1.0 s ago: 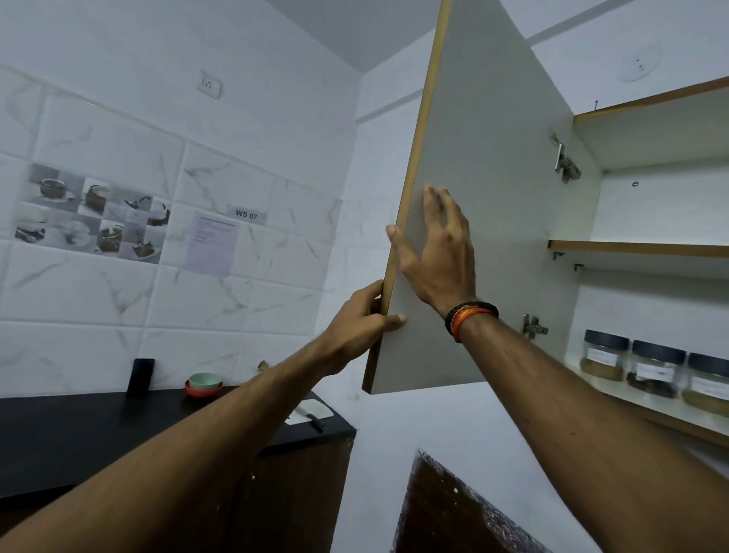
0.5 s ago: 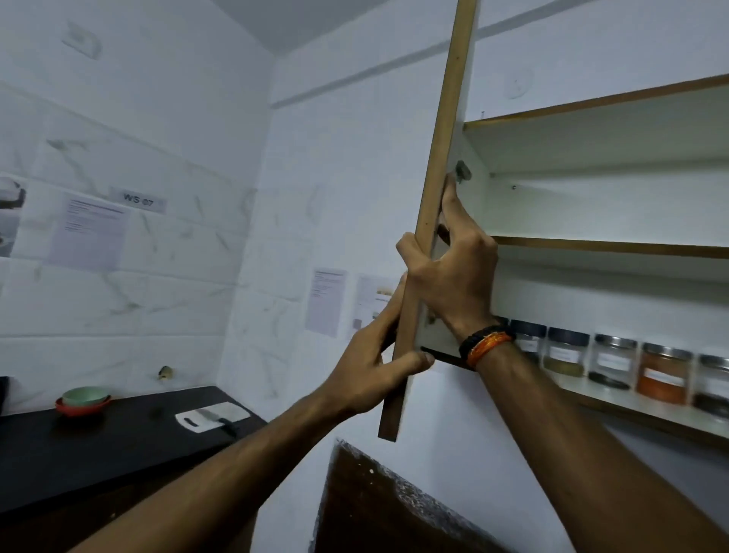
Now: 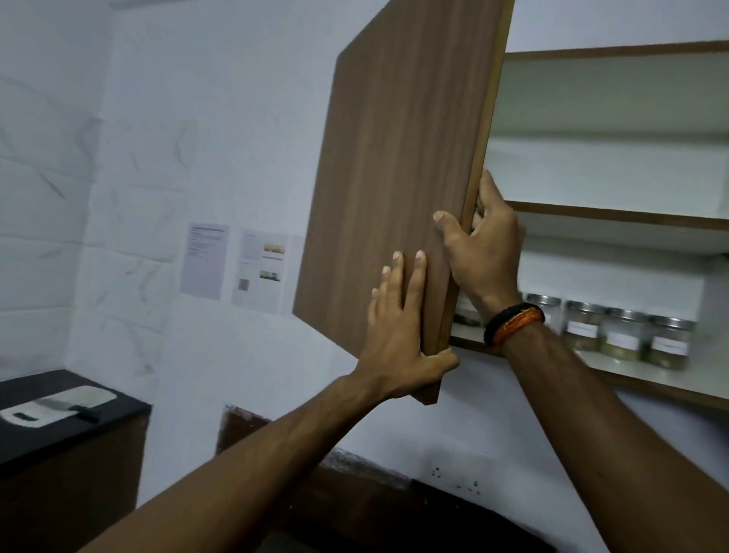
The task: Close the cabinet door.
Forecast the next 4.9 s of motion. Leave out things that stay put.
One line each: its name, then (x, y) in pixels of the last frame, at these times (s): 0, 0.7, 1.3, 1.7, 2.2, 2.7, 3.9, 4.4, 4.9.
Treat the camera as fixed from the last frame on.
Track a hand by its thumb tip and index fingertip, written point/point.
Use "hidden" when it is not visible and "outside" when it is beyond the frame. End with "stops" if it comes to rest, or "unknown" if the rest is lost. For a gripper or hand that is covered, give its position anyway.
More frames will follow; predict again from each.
wood-grain cabinet door: (393, 177) (424, 195) (421, 209) (420, 212) (414, 214) stops
left hand: (457, 347)/(418, 253) (495, 364)/(474, 292) (456, 353)/(467, 306) (454, 353)/(466, 307) (469, 360)/(481, 310) (592, 389)/(605, 360) unknown
right hand: (439, 210)/(485, 167) (504, 257)/(505, 210) (484, 284)/(491, 242) (476, 288)/(491, 244) (501, 299)/(502, 264) (680, 325)/(671, 325) unknown

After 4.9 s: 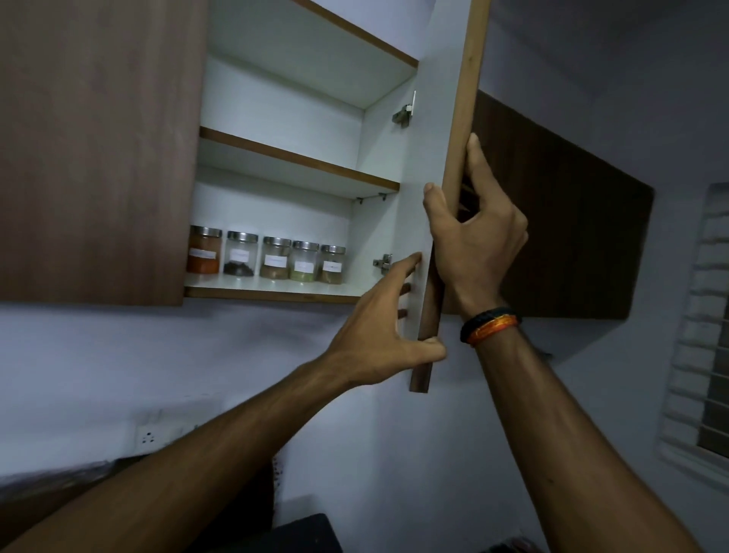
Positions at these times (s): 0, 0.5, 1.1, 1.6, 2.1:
wood-grain cabinet door: (442, 171) (360, 153) (327, 165) (312, 176) (308, 186)
left hand: (444, 345)/(418, 254) (307, 317)/(297, 254) (207, 297)/(209, 238) (193, 305)/(201, 244) (188, 301)/(197, 249)
right hand: (436, 180)/(486, 134) (293, 198)/(336, 133) (213, 220)/(233, 177) (219, 254)/(228, 206) (204, 272)/(221, 216)

